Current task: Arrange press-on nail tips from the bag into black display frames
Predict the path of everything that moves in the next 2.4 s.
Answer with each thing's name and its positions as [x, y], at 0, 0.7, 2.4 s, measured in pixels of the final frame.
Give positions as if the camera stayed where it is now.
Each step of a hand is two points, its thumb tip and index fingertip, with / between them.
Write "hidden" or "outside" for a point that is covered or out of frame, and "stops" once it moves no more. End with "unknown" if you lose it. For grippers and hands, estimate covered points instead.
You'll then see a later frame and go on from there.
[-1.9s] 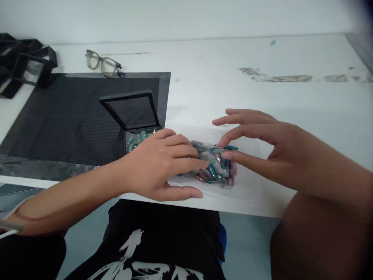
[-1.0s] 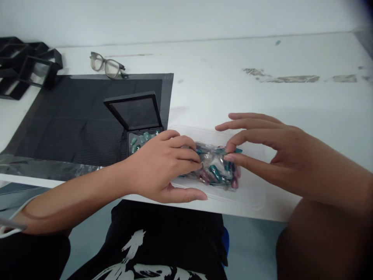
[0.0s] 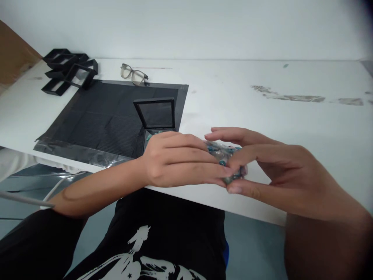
clear plastic tub of nail tips: [224, 156] [241, 125] [233, 125]
grey-green nail tip: [228, 179] [164, 171] hidden
left hand: [230, 181]/[218, 175] [162, 172]/[154, 168] [148, 116]/[150, 102]
right hand: [226, 185]/[224, 175] [233, 139]/[232, 125] [195, 111]/[196, 83]

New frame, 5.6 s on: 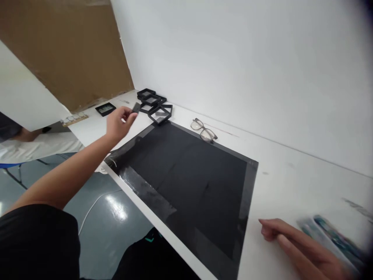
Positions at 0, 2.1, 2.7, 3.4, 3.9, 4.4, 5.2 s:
clear plastic tub of nail tips: [332, 243] [332, 243] [332, 243] [332, 243] [332, 243] [332, 243] [347, 256]
black hinged display frame: [136, 109] outside hidden outside hidden [294, 227] [239, 187]
right hand: [279, 242]/[267, 226] [276, 277]/outside outside outside outside [296, 258]/[290, 265] outside

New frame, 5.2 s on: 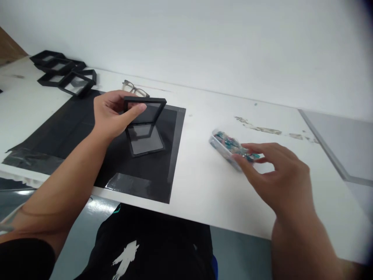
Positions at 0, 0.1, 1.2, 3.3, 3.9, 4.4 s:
clear plastic tub of nail tips: [233, 150] [232, 149] [190, 161] [183, 156] stops
black hinged display frame: [144, 126] [144, 130] [138, 133] stops
grey-blue nail tip: hidden hidden hidden [191, 146] [205, 142] [200, 143]
left hand: [145, 108]/[140, 98] [146, 110]/[142, 94] [143, 125]/[144, 96] [159, 163]/[163, 173] [144, 131]/[151, 130] [137, 135]/[142, 134]
right hand: [236, 155]/[239, 149] [236, 160]/[236, 151] [198, 155]/[192, 158] [194, 151]/[198, 155] [207, 139]/[204, 152] [202, 142]/[201, 149]

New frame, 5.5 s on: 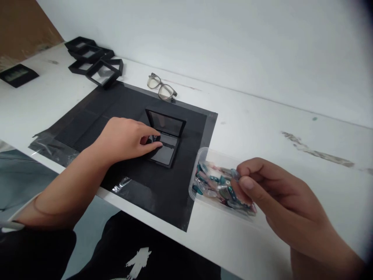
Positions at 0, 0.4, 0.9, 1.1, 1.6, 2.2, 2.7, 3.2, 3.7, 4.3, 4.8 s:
clear plastic tub of nail tips: [221, 184] [221, 184] [221, 184] [231, 175] [266, 172] stops
black hinged display frame: [164, 138] [164, 138] [164, 138] [164, 138] [164, 138] [164, 138] [164, 138] [164, 138] [172, 150] [195, 180] [195, 179]
grey-blue nail tip: [235, 174] [224, 191] [195, 179] [178, 172] [191, 198] [201, 205] [204, 201] [202, 190] [203, 165] [195, 178] [190, 177]
left hand: [159, 142]/[157, 135] [197, 212]/[221, 190] [196, 203]/[193, 203] [175, 179]/[161, 186] [176, 204]/[164, 207] [195, 216]/[189, 205] [201, 222]/[196, 192] [151, 146]/[145, 141] [154, 176]/[161, 157] [174, 218]/[183, 186] [175, 203]/[183, 180]
right hand: [239, 176]/[240, 186] [224, 201]/[229, 210] [205, 216]/[218, 219] [222, 191]/[235, 198] [191, 197]/[187, 182] [197, 203]/[191, 204] [203, 201]/[202, 207] [203, 187]/[206, 191] [202, 165]/[202, 170] [195, 181]/[198, 180] [192, 189]/[189, 180]

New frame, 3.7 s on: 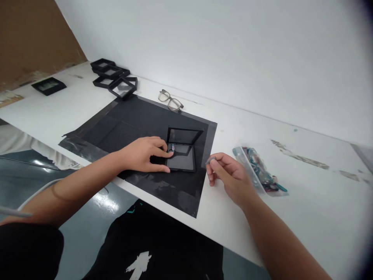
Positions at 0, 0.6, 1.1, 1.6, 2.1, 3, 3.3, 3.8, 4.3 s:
black hinged display frame: [182, 150] [203, 174] [203, 173] [203, 173] [203, 173] [198, 172] [193, 170] [196, 170] [205, 169]
blue glitter nail tip: [173, 147] [173, 147] [173, 147] [173, 147] [177, 155] [185, 170] [186, 170] stops
grey-blue nail tip: [210, 160] [203, 173] [198, 173] [197, 174] [193, 175] [188, 170] [187, 170] [192, 169] [192, 169]
left hand: [168, 171]/[173, 156] [186, 205]/[193, 179] [187, 192]/[193, 175] [185, 190]/[192, 177] [185, 186]/[191, 171] [186, 174]/[186, 163] [185, 172]/[188, 163] [183, 169]/[185, 162] [198, 203]/[209, 208]
right hand: [210, 159]/[208, 165] [202, 175]/[204, 176] [200, 182]/[197, 176] [201, 176]/[195, 173] [197, 176]/[193, 170] [190, 175]/[189, 168] [189, 176]/[189, 170] [277, 160]/[276, 162] [255, 178]/[253, 172]

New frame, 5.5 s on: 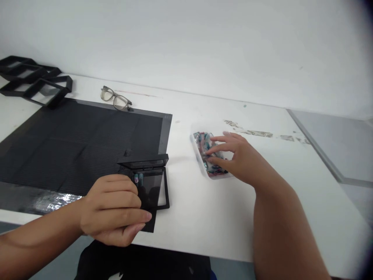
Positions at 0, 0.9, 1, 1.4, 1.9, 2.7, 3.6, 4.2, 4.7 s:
shiny teal nail tip: hidden [204, 156] [193, 169] [164, 216] [157, 204] [149, 189] [156, 176] [150, 180] [150, 179]
left hand: [142, 217]/[150, 215] [144, 211]/[150, 208] [144, 209]/[150, 206] [153, 214]/[159, 203] [141, 205]/[147, 210] [144, 200]/[145, 198] [124, 192]/[130, 198] [106, 176]/[117, 178] [133, 193]/[143, 190]
right hand: [209, 158]/[207, 156] [214, 160]/[214, 163] [204, 172]/[202, 178] [173, 217]/[168, 229] [147, 201]/[144, 194] [148, 197]/[142, 180] [159, 186]/[150, 170] [153, 187]/[149, 170] [154, 185]/[150, 172]

